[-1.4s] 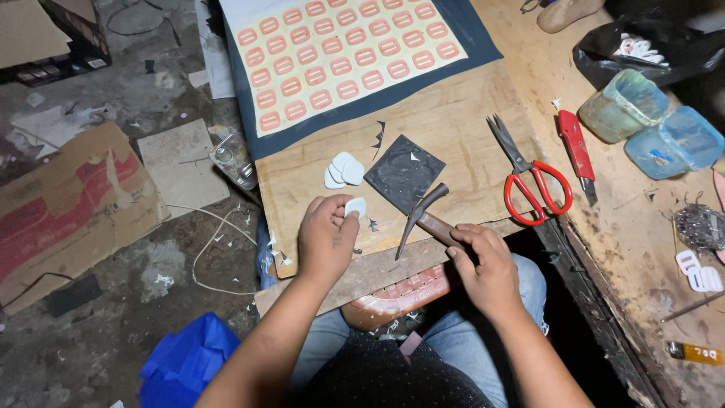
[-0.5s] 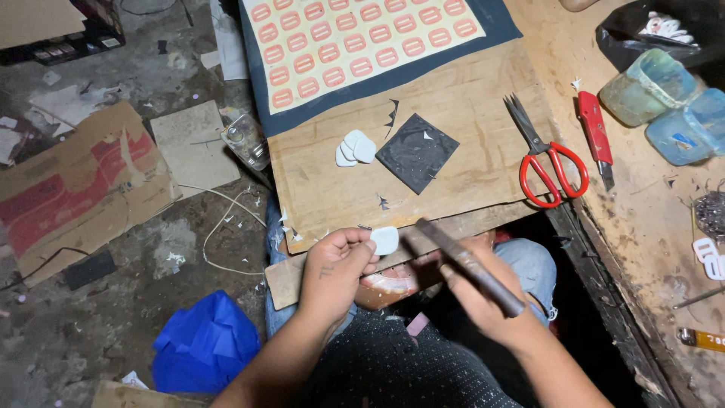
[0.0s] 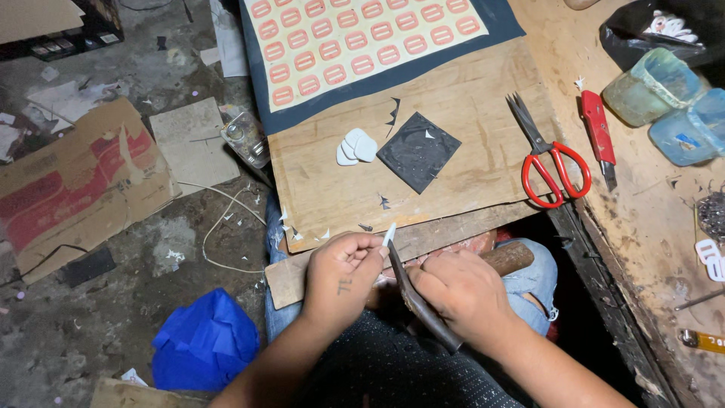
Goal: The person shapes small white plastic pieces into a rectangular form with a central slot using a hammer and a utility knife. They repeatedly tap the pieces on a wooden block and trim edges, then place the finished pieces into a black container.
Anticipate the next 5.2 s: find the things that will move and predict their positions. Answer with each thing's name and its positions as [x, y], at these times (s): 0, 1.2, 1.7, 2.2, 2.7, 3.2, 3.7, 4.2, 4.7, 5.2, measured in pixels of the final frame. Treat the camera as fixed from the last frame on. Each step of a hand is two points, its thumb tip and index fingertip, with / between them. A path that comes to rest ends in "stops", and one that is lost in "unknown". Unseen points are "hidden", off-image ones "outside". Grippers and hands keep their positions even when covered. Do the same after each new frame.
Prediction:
white slotted plastic piece: [389, 236] [374, 200] [416, 261] [402, 234] [384, 259] [375, 226] [369, 230] [365, 232] [367, 234] [387, 259]
hammer with wooden handle: [455, 281] [418, 204] [458, 254] [453, 260] [424, 258] [429, 245] [423, 255] [411, 245] [396, 240] [439, 258]
left hand: [383, 252]/[388, 247] [366, 213]/[367, 210] [406, 258]/[412, 251] [397, 248]/[399, 243] [372, 260]/[375, 257] [362, 237]/[366, 230] [370, 254]/[361, 231] [369, 246]/[359, 224] [374, 248]/[362, 224] [387, 271]/[379, 246]
right hand: [414, 292]/[415, 277] [389, 216]/[397, 201] [434, 260]/[434, 254] [417, 271]/[419, 264] [393, 278]/[408, 273] [405, 251]/[417, 240] [413, 237]/[413, 240] [393, 225]/[397, 231] [382, 250]/[393, 247] [427, 260]/[429, 242]

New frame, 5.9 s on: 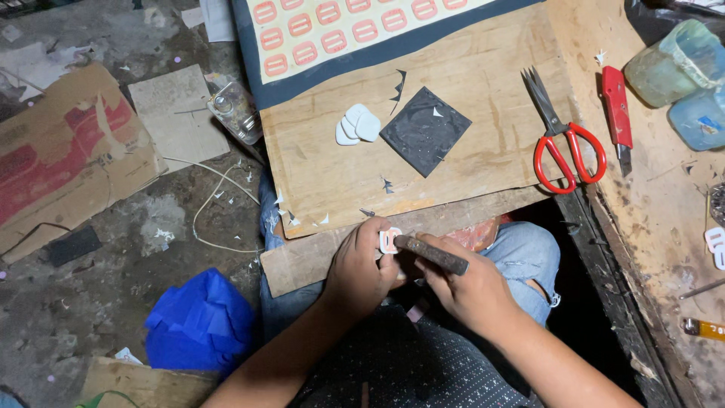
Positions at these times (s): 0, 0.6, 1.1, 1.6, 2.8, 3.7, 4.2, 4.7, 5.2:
white slotted plastic piece: [389, 240] [380, 240] [397, 247] [385, 272] [387, 271] [371, 256] [381, 276] [362, 270] [357, 261]
hammer with wooden handle: [444, 263] [449, 260] [482, 253] [462, 221] [459, 209] stops
red utility knife: [616, 114] [616, 114] [616, 114] [616, 114] [685, 89] [473, 318] [460, 321] [448, 316] [453, 309]
left hand: [385, 257]/[383, 221] [376, 258]/[372, 226] [389, 249]/[391, 235] [372, 285]/[376, 256] [367, 279]/[370, 258] [351, 276]/[351, 259] [365, 296]/[366, 282] [344, 289]/[344, 281] [339, 275]/[340, 265]
right hand: [423, 267]/[417, 237] [431, 267]/[427, 235] [460, 259]/[471, 256] [443, 237]/[455, 212] [714, 119]/outside [418, 357]/[431, 319] [403, 368]/[420, 339] [370, 359]/[387, 325] [374, 330]/[386, 303]

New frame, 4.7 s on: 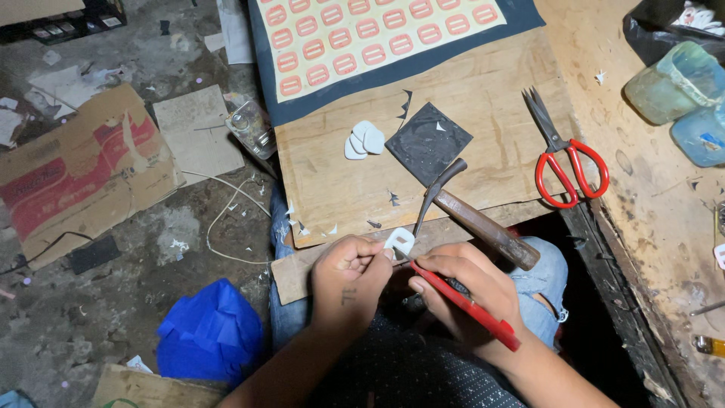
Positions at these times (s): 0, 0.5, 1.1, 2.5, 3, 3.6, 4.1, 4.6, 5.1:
white slotted plastic piece: [399, 243] [394, 238] [363, 219] [375, 211] [383, 221] [366, 217] [375, 230] [358, 218] [333, 221]
red utility knife: [459, 299] [459, 283] [450, 278] [435, 252] [437, 256] [425, 259] [423, 263] [425, 272] [574, 139]
left hand: [386, 255]/[386, 250] [382, 247]/[382, 240] [359, 232]/[355, 204] [369, 225]/[367, 220] [377, 235]/[379, 230] [360, 232]/[362, 224] [369, 243]/[372, 237] [352, 229]/[350, 221] [324, 231]/[325, 206]
right hand: [412, 284]/[423, 260] [413, 269]/[422, 250] [407, 266]/[415, 242] [397, 245]/[408, 222] [398, 251]/[409, 229] [389, 251]/[398, 231] [389, 255]/[399, 234] [399, 255]/[408, 237] [590, 149]/[597, 144]

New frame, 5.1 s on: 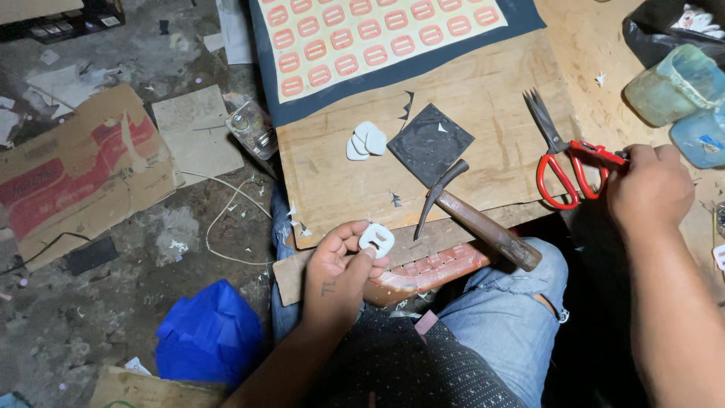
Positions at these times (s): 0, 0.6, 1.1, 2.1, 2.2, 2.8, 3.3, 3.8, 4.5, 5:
white slotted plastic piece: [376, 239] [413, 245] [412, 231] [434, 240] [436, 241] [412, 218] [431, 226] [431, 237] [412, 222] [418, 230]
hammer with wooden handle: [470, 219] [470, 219] [518, 217] [505, 275] [507, 275] [488, 268] [496, 255] [483, 271] [478, 255] [477, 257]
left hand: [369, 249]/[367, 223] [404, 246]/[400, 238] [397, 241]/[398, 229] [421, 248]/[428, 242] [419, 249]/[425, 244] [399, 219]/[409, 205] [417, 229]/[428, 225] [414, 245]/[432, 234] [409, 221]/[416, 216] [416, 235]/[422, 227]
right hand: [620, 166]/[628, 161] [554, 194]/[562, 187] [511, 240]/[541, 221] [469, 289]/[466, 275] [468, 287]/[461, 273] [442, 276]/[455, 268] [459, 264]/[461, 265] [445, 272]/[450, 260] [437, 258]/[453, 256] [447, 270]/[450, 253]

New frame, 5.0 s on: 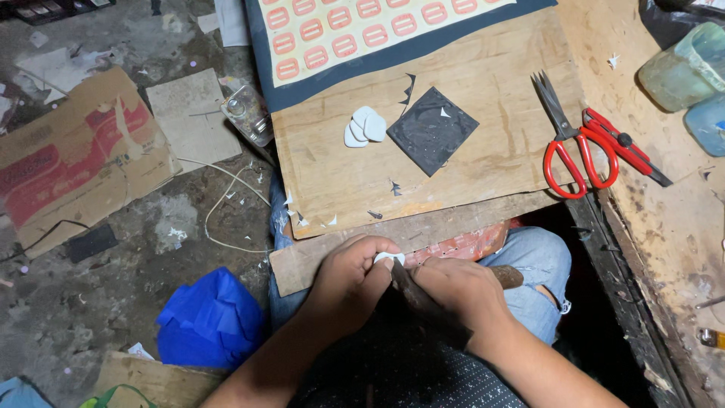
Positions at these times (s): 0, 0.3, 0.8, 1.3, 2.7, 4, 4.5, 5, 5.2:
white slotted plastic piece: [389, 260] [369, 253] [369, 235] [381, 248] [338, 208] [392, 240] [386, 226] [369, 228] [375, 223]
hammer with wooden handle: [451, 292] [434, 290] [442, 284] [445, 282] [399, 229] [456, 243] [443, 249] [422, 249] [429, 244]
left hand: [386, 265]/[394, 255] [363, 254]/[372, 244] [366, 244]/[359, 212] [380, 254]/[376, 232] [338, 240]/[338, 223] [387, 259]/[388, 247] [382, 244]/[382, 236] [367, 249]/[360, 226] [371, 243]/[366, 221]
right hand: [417, 308]/[421, 288] [393, 293]/[406, 288] [409, 292]/[411, 282] [411, 291]/[420, 286] [371, 230]/[358, 193] [428, 244]/[426, 222] [423, 257]/[403, 227] [393, 250]/[382, 220] [400, 249]/[386, 225]

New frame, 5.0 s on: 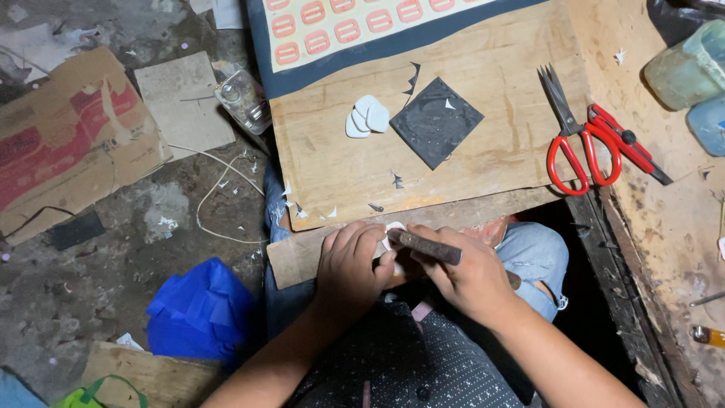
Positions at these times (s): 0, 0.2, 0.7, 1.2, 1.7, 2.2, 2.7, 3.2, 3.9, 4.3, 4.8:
white slotted plastic piece: [392, 233] [398, 228] [392, 233] [390, 223] [398, 236] [407, 268] [467, 306] [495, 315] [476, 303] [469, 301] [456, 311]
hammer with wooden handle: [451, 258] [458, 253] [455, 263] [442, 240] [477, 245] [506, 239] [531, 237] [531, 237] [531, 237] [531, 237] [540, 261]
left hand: [390, 257]/[383, 232] [393, 250]/[388, 226] [385, 254]/[382, 234] [390, 252]/[388, 242] [385, 237]/[385, 229] [397, 284]/[396, 255] [456, 309]/[455, 296] [494, 338]/[498, 316] [464, 309]/[468, 293] [451, 307]/[458, 285] [435, 324]/[441, 304]
right hand: [422, 261]/[411, 228] [430, 259]/[415, 232] [423, 267]/[414, 237] [413, 245]/[403, 214] [464, 239]/[462, 199] [480, 241]/[484, 214] [492, 303]/[483, 290] [497, 307]/[488, 291] [485, 308]/[482, 286] [513, 277]/[518, 254] [525, 280]/[549, 263]

